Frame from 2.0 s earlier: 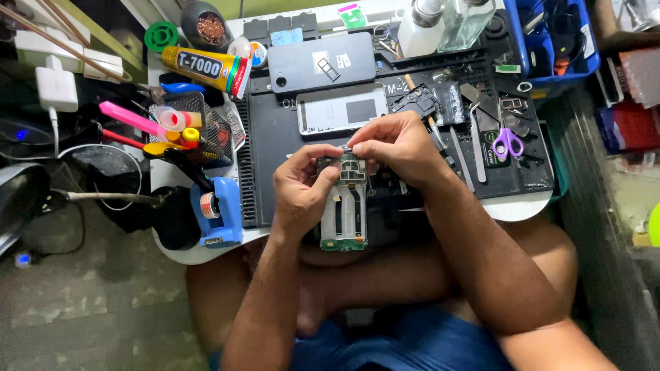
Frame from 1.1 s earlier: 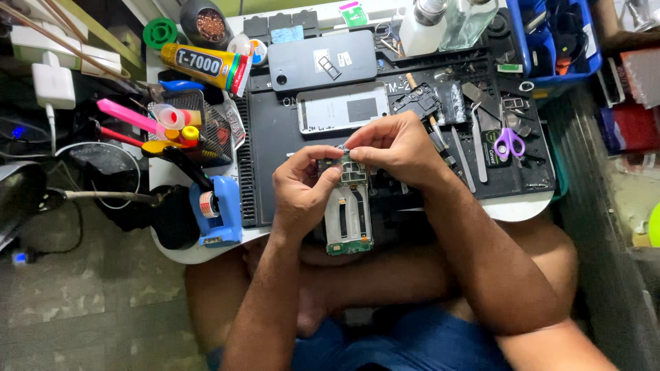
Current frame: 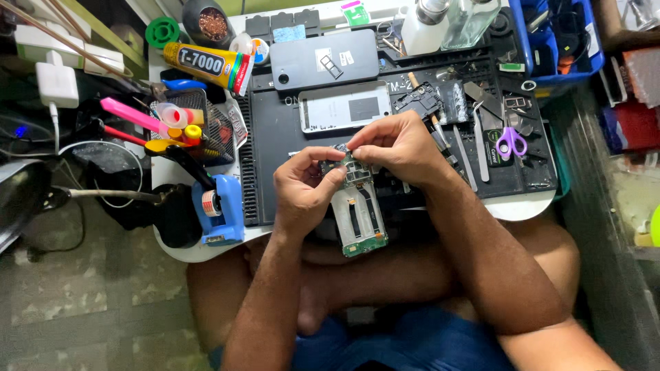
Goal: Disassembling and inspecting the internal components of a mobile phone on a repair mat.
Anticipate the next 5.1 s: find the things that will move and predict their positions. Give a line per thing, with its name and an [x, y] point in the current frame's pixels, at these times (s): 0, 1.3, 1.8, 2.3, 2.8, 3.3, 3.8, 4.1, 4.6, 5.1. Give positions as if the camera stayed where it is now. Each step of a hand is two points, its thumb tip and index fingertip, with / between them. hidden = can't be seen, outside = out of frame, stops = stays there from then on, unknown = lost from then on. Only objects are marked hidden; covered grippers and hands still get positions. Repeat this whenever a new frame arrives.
opened phone chassis with green circuit boards: [354, 203] [358, 203] [358, 202] [358, 203] [358, 206] [355, 204] [356, 204] [356, 203] [358, 204] [365, 195]
left hand: [344, 164]/[342, 152] [342, 166]/[331, 170] [340, 165]/[331, 167] [342, 165]/[333, 168] [341, 167]/[336, 168] [339, 164]/[331, 154] [341, 165]/[331, 154] [341, 165]/[331, 154] [339, 164]/[331, 155] [333, 158]/[327, 143]
right hand: [354, 155]/[350, 144] [350, 161]/[345, 153] [350, 161]/[345, 153] [351, 160]/[346, 152] [349, 167]/[341, 158] [348, 156]/[343, 145] [345, 152]/[341, 142] [346, 153]/[342, 143] [344, 154]/[340, 146] [374, 118]/[355, 114]

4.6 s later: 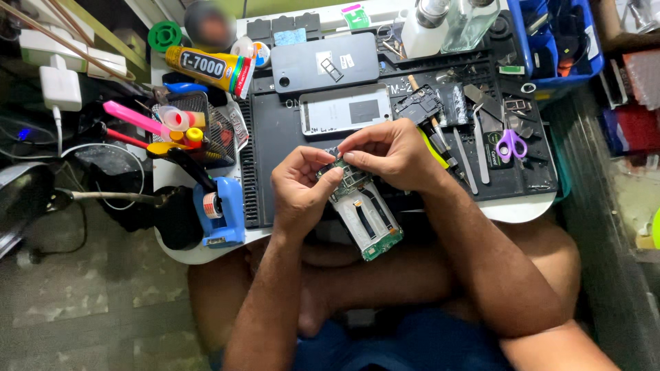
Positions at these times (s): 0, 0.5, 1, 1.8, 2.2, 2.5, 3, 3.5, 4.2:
opened phone chassis with green circuit boards: [359, 206] [366, 197] [356, 165] [353, 172] [353, 172] [353, 173] [351, 176] [352, 168] [350, 168]
left hand: [339, 167]/[332, 157] [333, 161]/[328, 146] [322, 159]/[318, 129] [329, 156]/[327, 143] [328, 158]/[326, 148] [331, 163]/[326, 153] [332, 164]/[317, 162] [324, 156]/[322, 149] [331, 165]/[319, 145]
right hand: [344, 157]/[340, 149] [374, 121]/[356, 117] [365, 221]/[357, 141] [364, 196]/[343, 155] [358, 200]/[339, 159] [362, 199]/[339, 159] [360, 197]/[339, 152] [347, 192]/[348, 166] [351, 192]/[338, 178]

